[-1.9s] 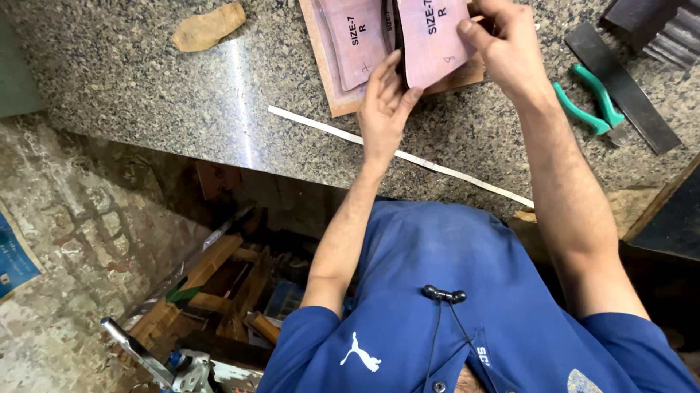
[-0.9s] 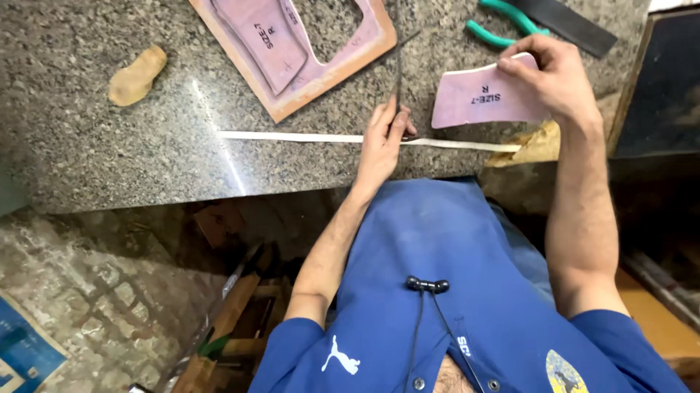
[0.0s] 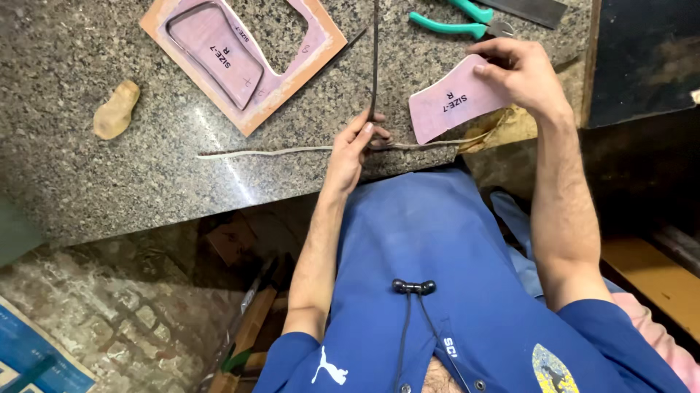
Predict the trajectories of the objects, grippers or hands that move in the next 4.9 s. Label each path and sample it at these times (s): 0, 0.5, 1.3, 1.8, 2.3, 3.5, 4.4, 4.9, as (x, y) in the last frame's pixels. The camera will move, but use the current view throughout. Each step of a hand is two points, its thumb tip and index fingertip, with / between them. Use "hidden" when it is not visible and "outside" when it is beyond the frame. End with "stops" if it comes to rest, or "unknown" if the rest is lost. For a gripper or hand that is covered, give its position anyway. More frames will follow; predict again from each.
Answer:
pink SIZE-7 R template piece: (457, 98) (446, 92) (452, 84) (457, 83) (466, 83) stops
long steel strip with bent end: (375, 57) (376, 64) (385, 76) (383, 62) (411, 37) outside outside outside
left hand: (370, 126)/(380, 112) (393, 137)/(390, 110) (410, 139)/(400, 109) (416, 128)/(425, 121) (486, 154)/(484, 129) outside outside outside
right hand: (476, 68)/(471, 50) (471, 101)/(477, 79) (442, 131)/(436, 119) (451, 149)/(459, 132) (494, 166)/(507, 154) outside outside outside

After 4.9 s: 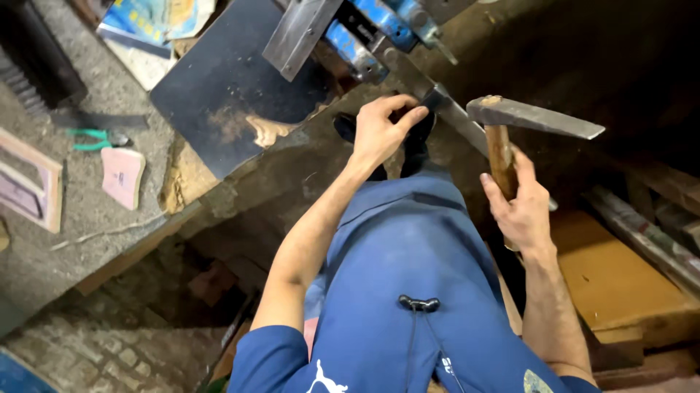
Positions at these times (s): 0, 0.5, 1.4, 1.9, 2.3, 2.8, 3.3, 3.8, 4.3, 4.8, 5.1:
pink SIZE-7 R template piece: (122, 177) (122, 177) (122, 177) (122, 177) (122, 177) (122, 177) (122, 177) (122, 177) (122, 177) (168, 160) (212, 124)
long steel strip with bent end: (430, 103) (430, 100) (434, 101) (430, 100) (434, 94) (435, 98) (417, 90) (201, 168) (57, 235) (60, 264) (120, 197)
wooden-handled hammer: (499, 151) (482, 134) (517, 164) (467, 135) (485, 130) (475, 128) (528, 126) (345, 136) (261, 83) stops
left hand: (424, 112)/(418, 108) (425, 109)/(418, 101) (429, 110)/(422, 104) (429, 108)/(421, 104) (429, 107)/(421, 103) (429, 104)/(420, 102) (410, 110)/(405, 93) (216, 198)/(193, 183) (75, 256)/(49, 246) (115, 240)/(100, 220) (186, 196)/(184, 181)
right hand: (486, 177)/(511, 147) (479, 161)/(501, 127) (482, 172)/(504, 146) (469, 165)/(481, 139) (469, 157)/(484, 127) (471, 157)/(482, 129) (508, 160)/(538, 126) (348, 167)/(336, 124) (186, 158)/(153, 148) (203, 165)/(160, 156) (249, 132)/(212, 132)

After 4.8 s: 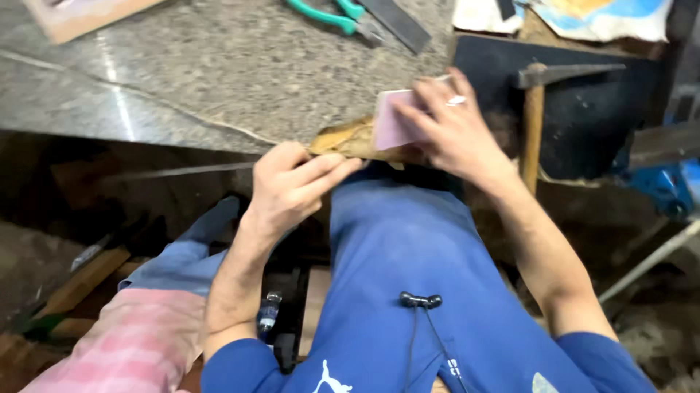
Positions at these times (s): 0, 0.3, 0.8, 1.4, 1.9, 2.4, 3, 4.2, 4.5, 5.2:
pink SIZE-7 R template piece: (410, 116) (480, 118) (520, 105) (490, 118) (483, 123) (483, 125) (490, 124) (481, 130) (481, 129) (502, 121)
long steel strip with bent end: (224, 167) (323, 114) (356, 114) (355, 103) (395, 104) (430, 88) (407, 87) (400, 106) (405, 101) (603, 128)
flat metal lever of blue bending machine: (651, 260) (651, 260) (651, 260) (651, 260) (651, 260) hidden hidden hidden hidden (690, 275)
left hand: (330, 182)/(359, 159) (417, 175)/(438, 163) (439, 171)/(455, 160) (439, 169)/(447, 163) (455, 174)/(467, 167) (468, 163)/(476, 155) (468, 174)/(482, 165) (467, 172)/(483, 161) (467, 171)/(486, 161) (638, 169)/outside
right hand: (422, 140)/(398, 101) (491, 147)/(464, 120) (487, 163)/(502, 115) (510, 159)/(493, 138) (509, 162)/(493, 137) (475, 178)/(503, 138) (515, 158)/(512, 139) (495, 176)/(499, 143) (493, 174)/(499, 142) (630, 256)/(670, 255)

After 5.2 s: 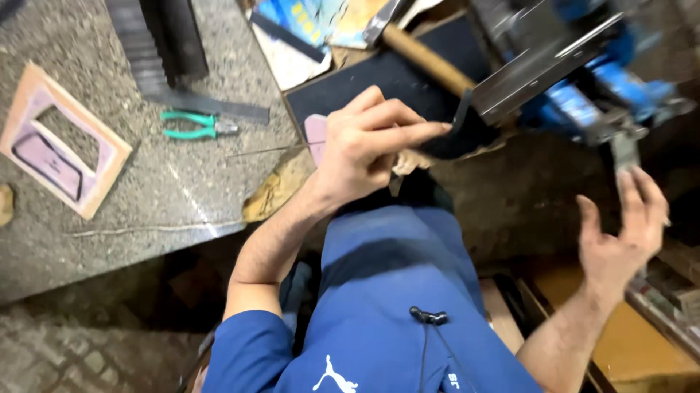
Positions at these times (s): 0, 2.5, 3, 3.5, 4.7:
pink SIZE-7 R template piece: (319, 138) (319, 138) (319, 138) (319, 138) (339, 149)
long steel strip with bent end: (312, 144) hidden (330, 83) (271, 156) (309, 150)
flat metal lever of blue bending machine: (630, 202) (609, 209) (603, 207) stops
right hand: (576, 200)/(619, 183) (613, 255)/(630, 263) (622, 214)/(656, 201) (407, 184)/(404, 137) (387, 190)/(379, 157)

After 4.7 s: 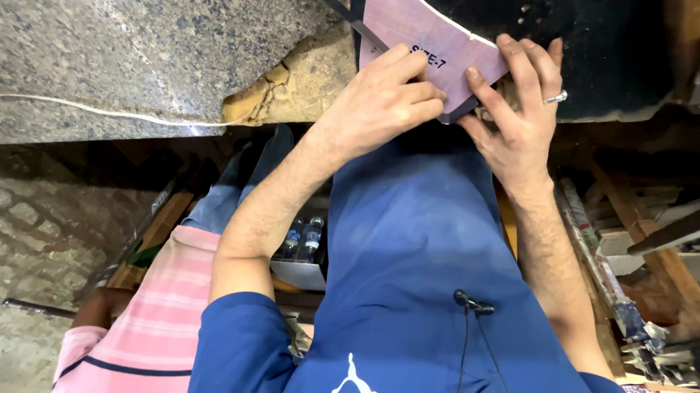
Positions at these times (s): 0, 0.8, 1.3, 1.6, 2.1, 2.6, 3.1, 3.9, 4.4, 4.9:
pink SIZE-7 R template piece: (427, 52) (417, 19) stops
long steel strip with bent end: (363, 31) (291, 52) hidden hidden hidden hidden hidden hidden hidden hidden
wooden-handled hammer: (680, 44) outside outside hidden hidden hidden hidden hidden hidden outside
left hand: (425, 115)/(429, 103) (462, 148)/(501, 143) unknown
right hand: (451, 121)/(467, 73) outside outside unknown

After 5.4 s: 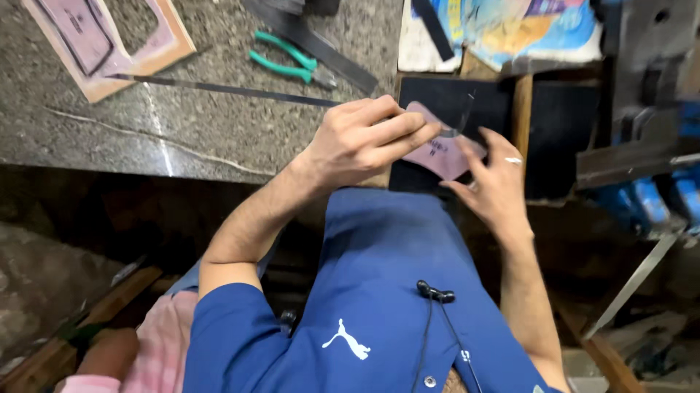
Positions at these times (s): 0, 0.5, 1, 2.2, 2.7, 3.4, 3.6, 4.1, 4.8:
pink SIZE-7 R template piece: (437, 147) (428, 142) (431, 137) (424, 141) stops
long steel strip with bent end: (290, 97) (334, 154) (381, 136) (376, 131) (379, 133) (382, 131) (392, 136) (389, 111) (263, 2)
left hand: (404, 141)/(433, 124) (419, 199)/(433, 187) (420, 177)/(426, 166) (414, 175)/(422, 169) (419, 178)/(419, 175) (420, 177)/(418, 172) (420, 186)/(420, 182) (411, 209)/(404, 174) (284, 75)/(281, 59)
right hand: (452, 184)/(462, 142) (454, 200)/(449, 144) (448, 189)/(447, 151) (453, 187)/(442, 153) (452, 184)/(443, 156) (458, 183)/(448, 158) (456, 193)/(446, 183) (410, 192)/(412, 185) outside

